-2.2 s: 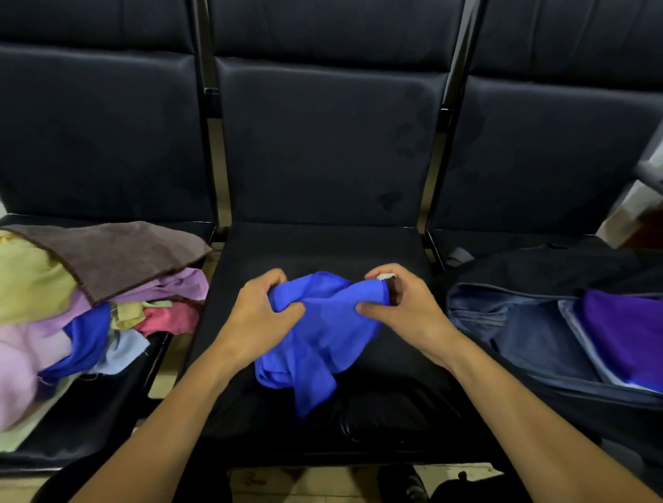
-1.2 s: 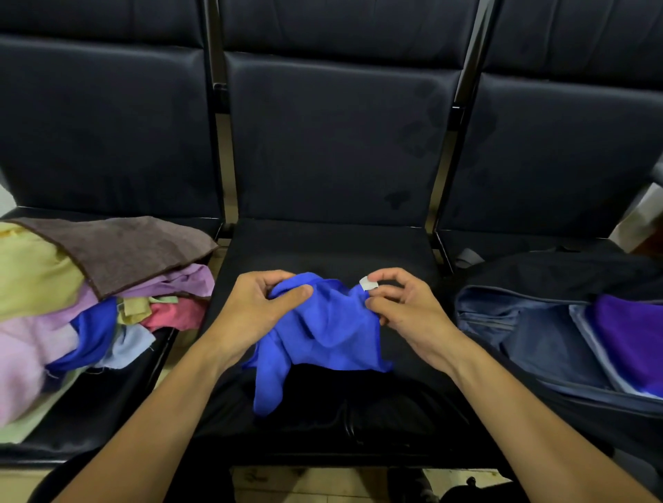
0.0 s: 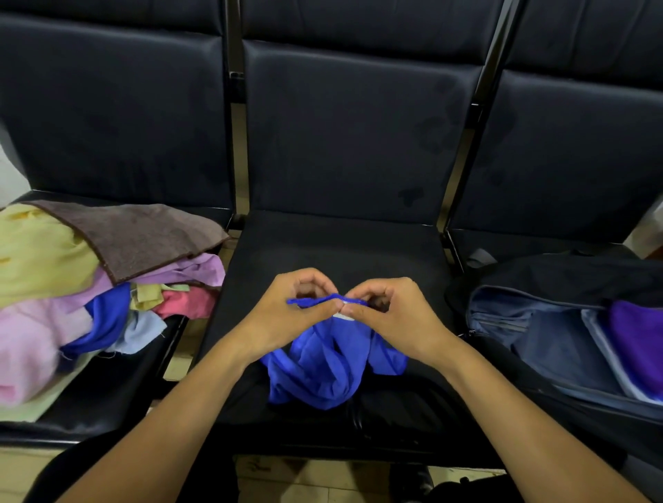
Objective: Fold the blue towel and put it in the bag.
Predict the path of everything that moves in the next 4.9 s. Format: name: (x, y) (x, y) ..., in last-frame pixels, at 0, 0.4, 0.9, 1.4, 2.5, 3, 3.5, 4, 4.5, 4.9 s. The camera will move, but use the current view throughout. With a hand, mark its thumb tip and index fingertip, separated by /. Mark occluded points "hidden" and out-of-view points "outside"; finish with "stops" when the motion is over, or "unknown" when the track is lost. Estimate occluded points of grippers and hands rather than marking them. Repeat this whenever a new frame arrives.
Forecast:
blue towel with white tag: (326, 356) (351, 311) (355, 321) (350, 302) (332, 295) (328, 397) (316, 398) (309, 398) (318, 348) (348, 339)
left hand: (341, 305)/(341, 296) (281, 317)/(281, 326) (251, 307)/(257, 306) (229, 265)/(236, 263) (238, 308)/(232, 324) (234, 366)/(225, 380) (220, 378)/(212, 387) (216, 385)/(211, 381) (217, 327)/(213, 330) (217, 314)/(215, 317)
right hand: (341, 307)/(337, 300) (424, 245)/(425, 246) (450, 279)/(446, 278) (476, 279)/(467, 279) (427, 311)/(427, 310) (426, 341)/(443, 352) (397, 339)/(408, 348) (374, 340)/(373, 347) (403, 310)/(417, 317) (445, 289)/(456, 303)

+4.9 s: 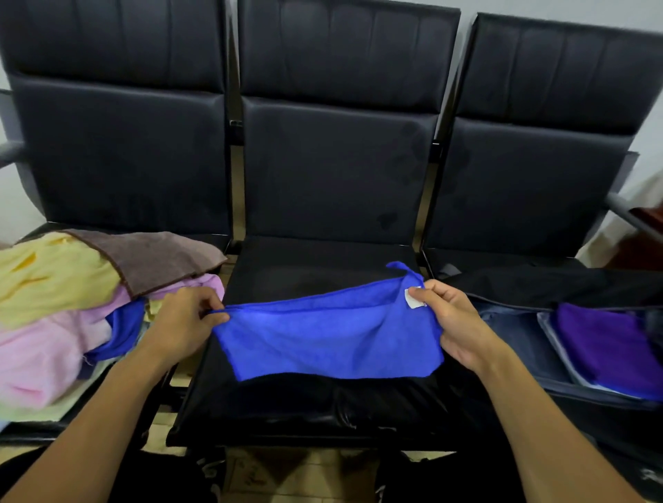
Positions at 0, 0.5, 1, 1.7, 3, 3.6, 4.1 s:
blue towel with white tag: (331, 334) (330, 315) (334, 317) (327, 316) (311, 325) (307, 330) (302, 332)
left hand: (222, 319)/(221, 320) (219, 316)/(219, 313) (218, 311)/(219, 312) (216, 304)/(215, 301) (211, 304)/(209, 300) (205, 309)/(202, 304) (197, 299)/(195, 296)
right hand: (407, 290)/(415, 300) (424, 286)/(422, 291) (435, 281)/(428, 280) (427, 286)/(427, 279) (412, 298)/(414, 292) (411, 312)/(410, 305) (410, 328)/(407, 322)

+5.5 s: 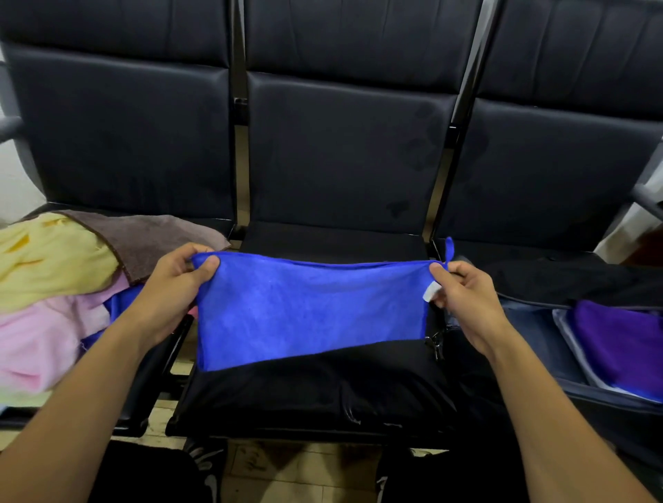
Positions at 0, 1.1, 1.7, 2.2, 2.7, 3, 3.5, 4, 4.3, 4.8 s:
blue towel with white tag: (314, 307) (337, 336) (321, 331) (320, 334) (345, 311) (333, 298) (343, 296) (340, 289) (335, 298) (335, 303)
left hand: (218, 258)/(223, 261) (311, 305)/(321, 293) (308, 300)/(320, 291) (320, 280)/(318, 290) (318, 328)/(292, 332) (308, 321)/(285, 325) (295, 320)/(290, 314) (288, 296)/(294, 287) (282, 301)/(281, 289) (278, 309)/(278, 300)
right hand: (431, 265)/(430, 275) (347, 273)/(352, 283) (318, 291)/(312, 281) (324, 278)/(317, 283) (368, 270)/(364, 268) (371, 277)/(370, 273) (382, 265)/(377, 260) (385, 264)/(380, 259) (383, 269)/(378, 264) (380, 271)/(374, 266)

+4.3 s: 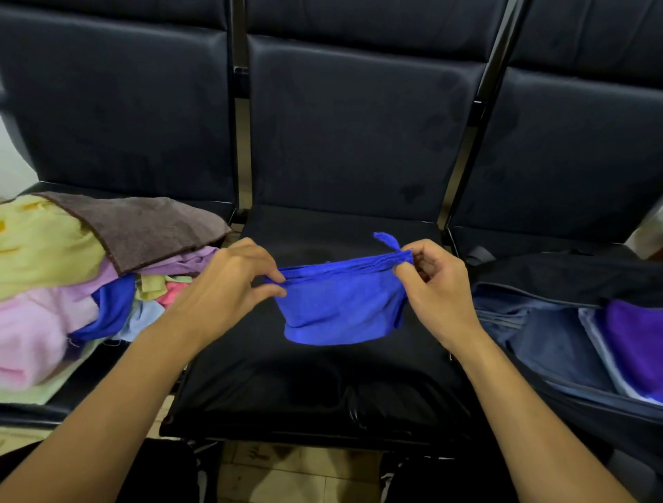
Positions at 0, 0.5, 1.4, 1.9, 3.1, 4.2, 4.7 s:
blue towel with white tag: (342, 301) (343, 306) (326, 296) (352, 293) (614, 336) (659, 347) (659, 347)
left hand: (283, 299)/(281, 285) (278, 307)/(278, 298) (266, 242)/(278, 243) (303, 265)/(316, 259) (598, 338)/(605, 290) (550, 293)/(557, 290) (322, 281)/(329, 283)
right hand: (398, 266)/(392, 261) (394, 268)/(388, 264) (389, 265)/(383, 269) (409, 246)/(404, 243) outside (567, 294)/(558, 287) (385, 287)/(399, 276)

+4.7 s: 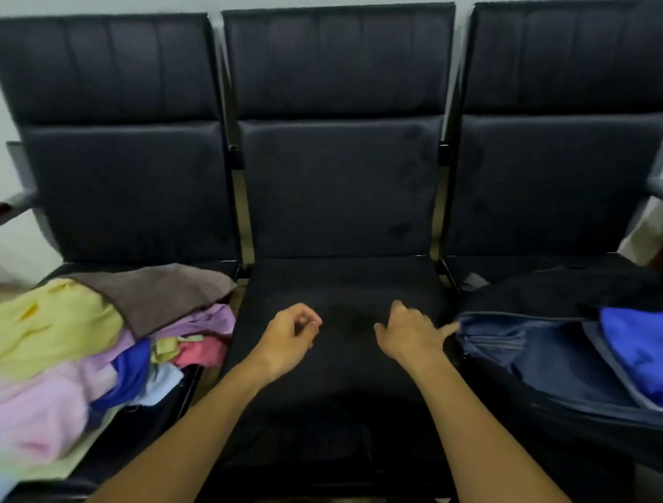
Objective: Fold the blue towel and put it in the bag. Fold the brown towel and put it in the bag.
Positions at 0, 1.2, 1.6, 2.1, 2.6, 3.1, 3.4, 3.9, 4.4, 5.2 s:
brown towel: (161, 292) (132, 289) (149, 314) (358, 352) (386, 383) (402, 370) (403, 368) (393, 342) (369, 342) (310, 353)
left hand: (315, 326)/(321, 327) (156, 343)/(162, 303) (222, 328)/(220, 299) (260, 333)/(257, 326) (300, 358)/(323, 329) (296, 410)/(325, 387) (313, 411)/(325, 396) (303, 320)/(316, 322) (291, 315)/(296, 306) (236, 391)/(233, 390)
right hand: (376, 323)/(389, 311) (164, 336)/(164, 318) (241, 311)/(228, 301) (401, 303)/(392, 309) (397, 343)/(409, 364) (426, 310)/(407, 325) (424, 305)/(413, 327) (459, 287)/(455, 314) (441, 291)/(438, 316) (392, 354)/(400, 373)

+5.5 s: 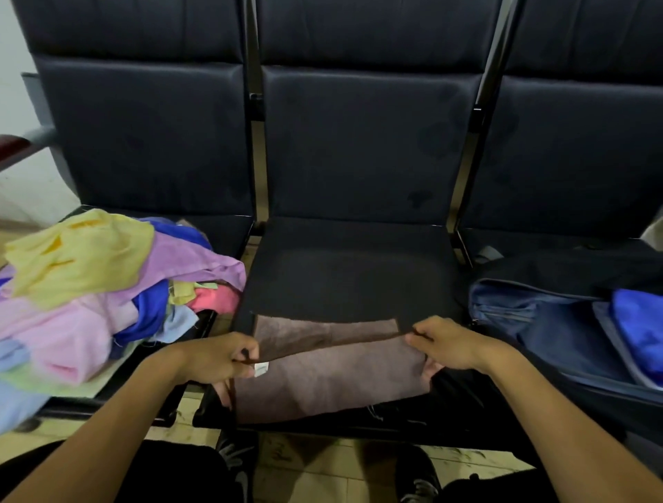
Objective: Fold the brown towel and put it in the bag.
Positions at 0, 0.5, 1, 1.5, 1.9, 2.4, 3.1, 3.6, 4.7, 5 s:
brown towel: (326, 368) (332, 349) (323, 350) (340, 328) (367, 297) (371, 320) (363, 295) (348, 296) (353, 313) (363, 313)
left hand: (254, 374)/(249, 371) (266, 323)/(267, 325) (266, 325)/(264, 329) (281, 323)/(277, 321) (288, 289)/(289, 286) (271, 289)/(275, 282) (271, 281)/(268, 271) (273, 271)/(269, 261) (280, 278)/(279, 270) (283, 285)/(290, 277)
right hand: (408, 336)/(422, 348) (399, 310)/(411, 326) (384, 331)/(386, 329) (396, 293)/(396, 288) (458, 258)/(450, 258) (484, 278)/(484, 270) (465, 266)/(468, 260) (446, 283)/(451, 277) (448, 313)/(447, 306) (455, 306)/(457, 300)

